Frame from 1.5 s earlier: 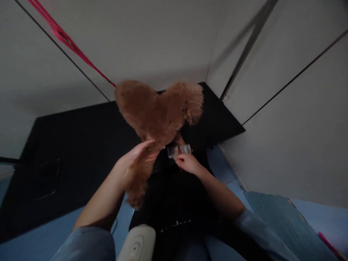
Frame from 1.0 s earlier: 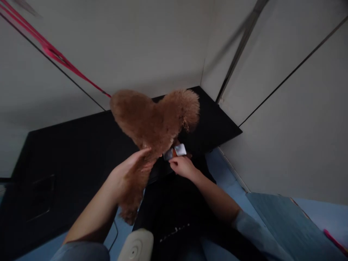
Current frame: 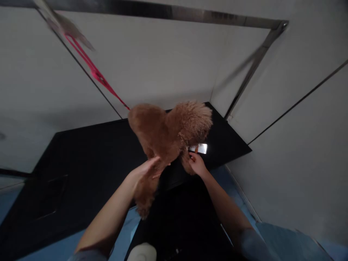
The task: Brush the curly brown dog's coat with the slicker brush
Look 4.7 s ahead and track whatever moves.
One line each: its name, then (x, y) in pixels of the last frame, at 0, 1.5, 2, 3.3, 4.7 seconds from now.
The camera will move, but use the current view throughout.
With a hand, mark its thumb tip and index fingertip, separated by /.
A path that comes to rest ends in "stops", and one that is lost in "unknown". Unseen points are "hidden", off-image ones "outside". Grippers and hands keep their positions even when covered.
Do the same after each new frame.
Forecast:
slicker brush with orange handle: (197, 149) (118, 205) (106, 223) (90, 196) (113, 260)
curly brown dog: (165, 134) (113, 163) (100, 167) (98, 167) (102, 174)
left hand: (164, 157)/(166, 161) (156, 200)/(154, 201) (134, 219)/(138, 216) (145, 218)/(142, 222) outside
right hand: (190, 162)/(187, 158) (117, 195)/(124, 189) (107, 201)/(115, 196) (87, 212)/(99, 206) (127, 227)/(133, 220)

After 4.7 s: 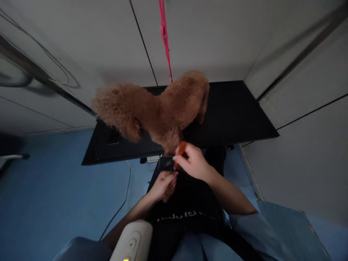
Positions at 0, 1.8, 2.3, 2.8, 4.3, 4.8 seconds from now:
slicker brush with orange handle: (173, 159) (151, 155) (136, 154) (139, 140) (140, 176) (138, 183)
curly brown dog: (159, 114) (144, 120) (143, 117) hidden (134, 119) (134, 120)
left hand: (178, 173)/(176, 175) (173, 177)/(169, 183) (172, 174)/(170, 178) unknown
right hand: (182, 145)/(184, 144) (152, 152)/(158, 150) (135, 143)/(141, 140) (141, 139)/(146, 138) (148, 166)/(152, 163) (145, 167)/(149, 163)

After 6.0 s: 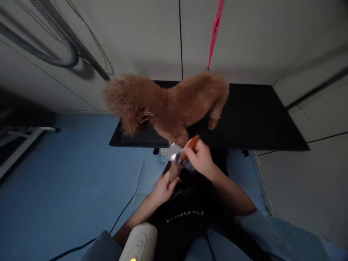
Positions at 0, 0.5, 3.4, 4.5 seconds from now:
slicker brush with orange handle: (181, 152) (169, 162) (191, 161) (221, 141)
curly brown dog: (169, 107) (168, 108) (225, 118) (230, 104)
left hand: (178, 178)/(177, 181) (156, 185)/(157, 198) (210, 136)/(207, 133) (224, 128)/(221, 121)
right hand: (184, 154)/(186, 152) (182, 151)/(183, 149) (193, 177)/(185, 174) (214, 148)/(210, 145)

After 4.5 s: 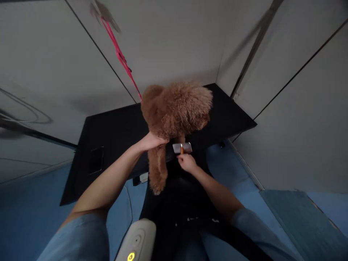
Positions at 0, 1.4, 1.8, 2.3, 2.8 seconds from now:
slicker brush with orange handle: (182, 149) (183, 153) (178, 144) (181, 156) (177, 146)
curly brown dog: (167, 117) (165, 119) (160, 120) stops
left hand: (169, 141)/(168, 134) (166, 143)/(164, 137) (163, 142)/(161, 137) (160, 145)/(159, 138) (161, 145)/(160, 137)
right hand: (177, 159)/(174, 158) (180, 158)/(176, 159) (180, 155)/(175, 155) (181, 159)/(176, 160) (185, 159)/(180, 160)

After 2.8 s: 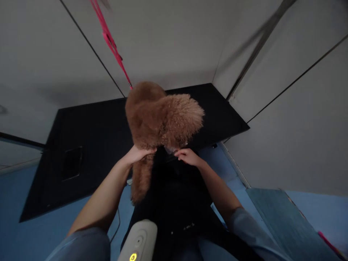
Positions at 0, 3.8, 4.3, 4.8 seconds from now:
slicker brush with orange handle: (173, 149) (172, 142) (169, 149) (166, 137)
curly brown dog: (155, 122) hidden hidden outside
right hand: (182, 163)/(177, 164) (172, 151)/(168, 146) (169, 151)/(165, 147) (163, 148)/(157, 145)

